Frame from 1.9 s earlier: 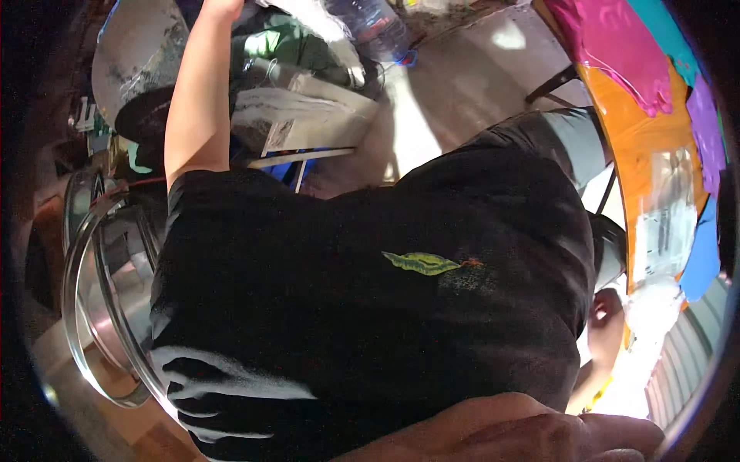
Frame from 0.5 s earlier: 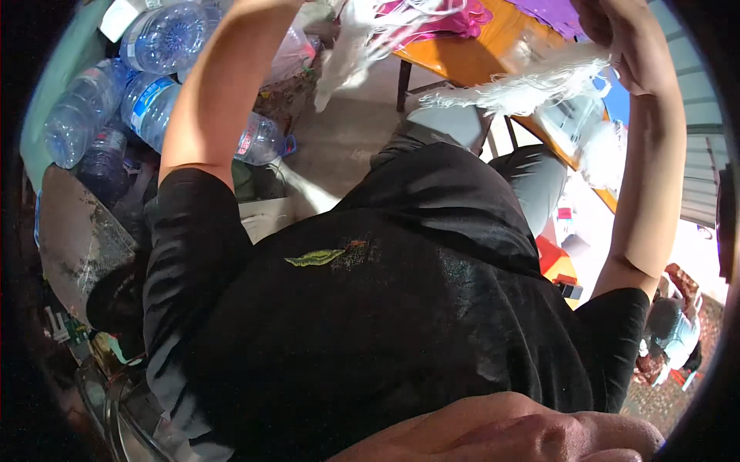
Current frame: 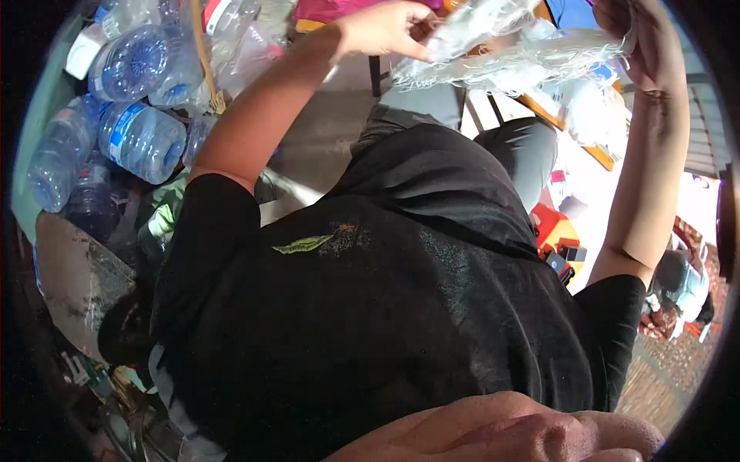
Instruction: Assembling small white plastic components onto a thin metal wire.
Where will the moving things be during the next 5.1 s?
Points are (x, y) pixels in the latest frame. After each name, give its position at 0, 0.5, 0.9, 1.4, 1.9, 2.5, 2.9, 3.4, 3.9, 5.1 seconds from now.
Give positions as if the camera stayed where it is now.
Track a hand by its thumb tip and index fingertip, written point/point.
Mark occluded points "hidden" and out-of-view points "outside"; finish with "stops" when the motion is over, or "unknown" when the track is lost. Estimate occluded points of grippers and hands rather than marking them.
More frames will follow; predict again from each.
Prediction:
bundle of white strings: (520, 55) (546, 77) (533, 91) (476, 78) (517, 99) (577, 119) (576, 104) (545, 79) (555, 96) hidden
left hand: (437, 58)/(444, 37) (439, 29)/(444, 26) outside (553, 12)/(545, 18) (448, 92)/(447, 91) (515, 95)/(522, 89) (505, 48)/(504, 51) (534, 85)/(529, 88) (485, 88)/(487, 83) unknown

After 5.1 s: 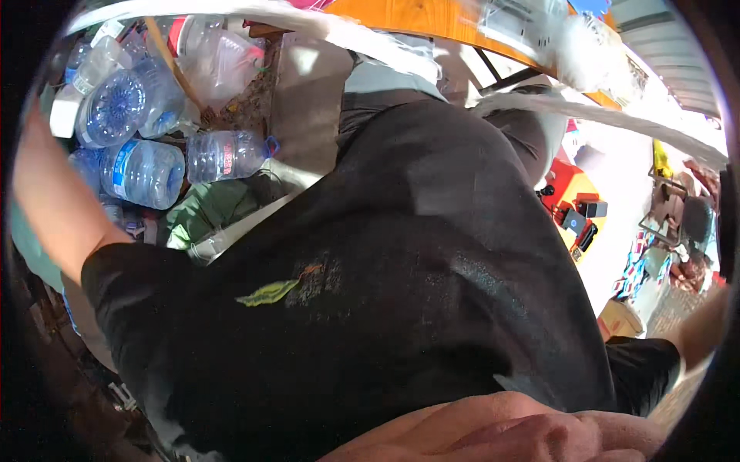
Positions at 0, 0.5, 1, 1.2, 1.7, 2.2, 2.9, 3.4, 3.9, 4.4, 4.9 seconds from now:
bundle of white strings: hidden (201, 70) (198, 6) (425, 95) (446, 75) (459, 66) (471, 52) (471, 35) stops
single white string: hidden hidden hidden hidden hidden hidden hidden (457, 64) (474, 40) (496, 41) (478, 31)

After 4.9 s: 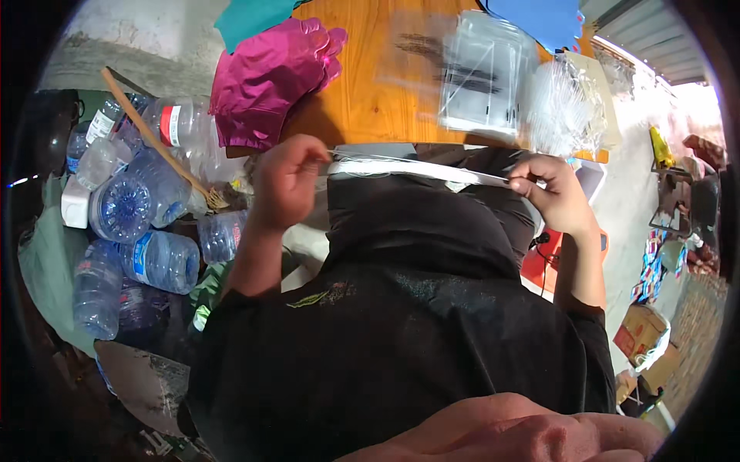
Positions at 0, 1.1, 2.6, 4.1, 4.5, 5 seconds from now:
single white string: (422, 163) (408, 161) (414, 136) (469, 143) (450, 157) (449, 168)
left hand: (321, 151)/(320, 155) (398, 171)/(383, 127) (351, 110)/(373, 118) (442, 153)/(440, 153) stops
right hand: (516, 180)/(518, 182) (473, 184)/(473, 183) (461, 168)/(451, 163) (511, 146)/(491, 140) (457, 161)/(445, 165) (458, 176)/(448, 185)

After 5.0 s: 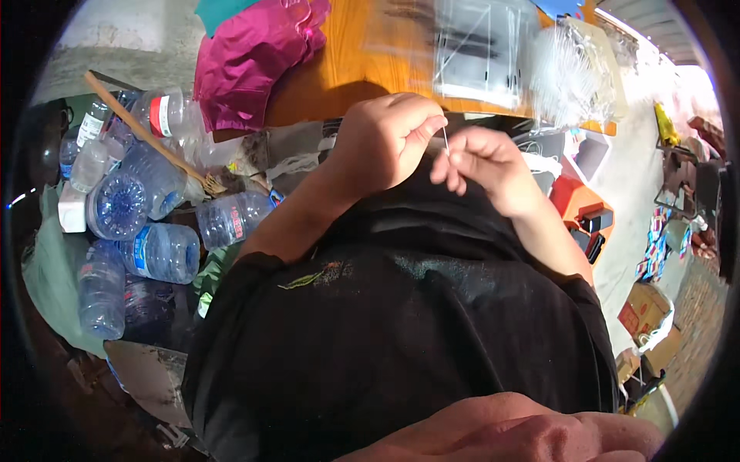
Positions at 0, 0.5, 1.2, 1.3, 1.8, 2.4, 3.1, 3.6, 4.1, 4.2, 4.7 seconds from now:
single white string: (445, 139) (452, 126) (460, 153) (476, 100) (449, 138) (478, 91) (488, 99) (443, 162) (497, 128) (490, 97) (449, 144)
left hand: (439, 125)/(436, 122) (432, 121)/(431, 117) (434, 115)/(431, 112) (438, 127)/(436, 125) (444, 128)/(439, 124) (444, 141)/(440, 137) (441, 137)/(439, 133) (435, 134)/(431, 134) (441, 138)/(436, 135) (443, 140)/(439, 136) (445, 125)/(439, 125)
right hand: (455, 147)/(445, 158) (473, 139)/(455, 145) (466, 165)/(454, 173) (477, 117)/(465, 115) (463, 136)/(455, 137) (472, 122)/(462, 119) (482, 125)/(470, 122) (461, 159)/(451, 162) (489, 138)/(469, 134) (496, 110)/(478, 100) (470, 147)/(455, 143)

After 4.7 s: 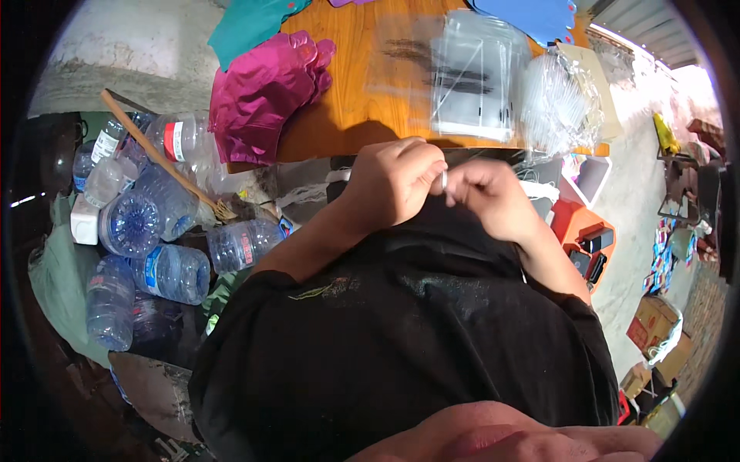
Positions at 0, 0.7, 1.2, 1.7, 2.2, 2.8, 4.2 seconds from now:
single white string: (444, 180) (453, 150) (464, 197) (470, 127) (439, 187) (467, 128) (468, 142)
left hand: (439, 163)/(434, 163) (444, 170)/(439, 166) (439, 157)/(433, 157) (442, 164)/(434, 163) (437, 159)/(431, 158) (441, 162)/(435, 159) (436, 147)/(442, 156)
right hand: (463, 181)/(449, 178) (461, 162)/(450, 159) (465, 196)/(448, 196) (468, 152)/(454, 144) (452, 184)/(440, 185) (472, 144)/(459, 142) (465, 159)/(447, 157)

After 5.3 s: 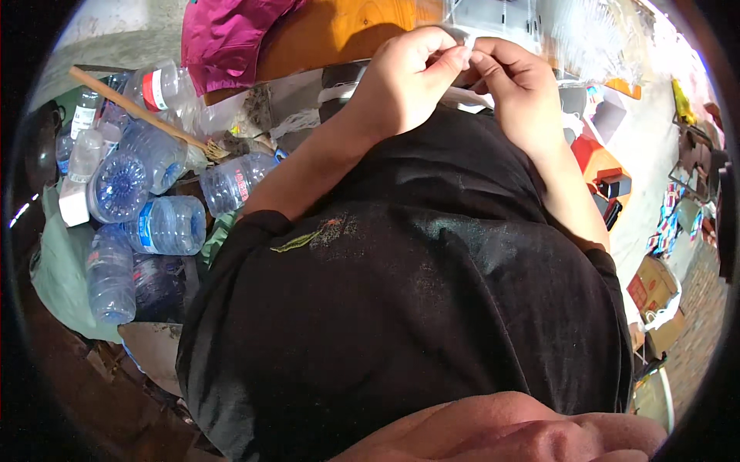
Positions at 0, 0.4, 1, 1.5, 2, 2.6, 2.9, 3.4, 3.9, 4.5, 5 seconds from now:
single white string: (469, 44) (468, 75) (466, 89) outside hidden hidden hidden hidden hidden hidden hidden
single white string: hidden hidden hidden hidden hidden hidden hidden (486, 91) (500, 112) (478, 73) (499, 86)
left hand: (460, 55)/(456, 68) (431, 42)/(426, 41) (459, 93)/(456, 79) outside outside (462, 90)/(466, 80) (464, 94)/(463, 88) (463, 88)/(463, 85) (473, 111)/(475, 87) (365, 42)/(382, 43) (471, 92)/(477, 89)
right hand: (475, 54)/(463, 52) (477, 75)/(459, 87) (474, 69)/(465, 90) (509, 65)/(494, 77) (514, 100)/(513, 103) (527, 93)/(537, 93) (528, 95)/(536, 95) (519, 123)/(524, 113) (525, 135)/(525, 131) (564, 132)/(560, 126) (521, 103)/(518, 98)

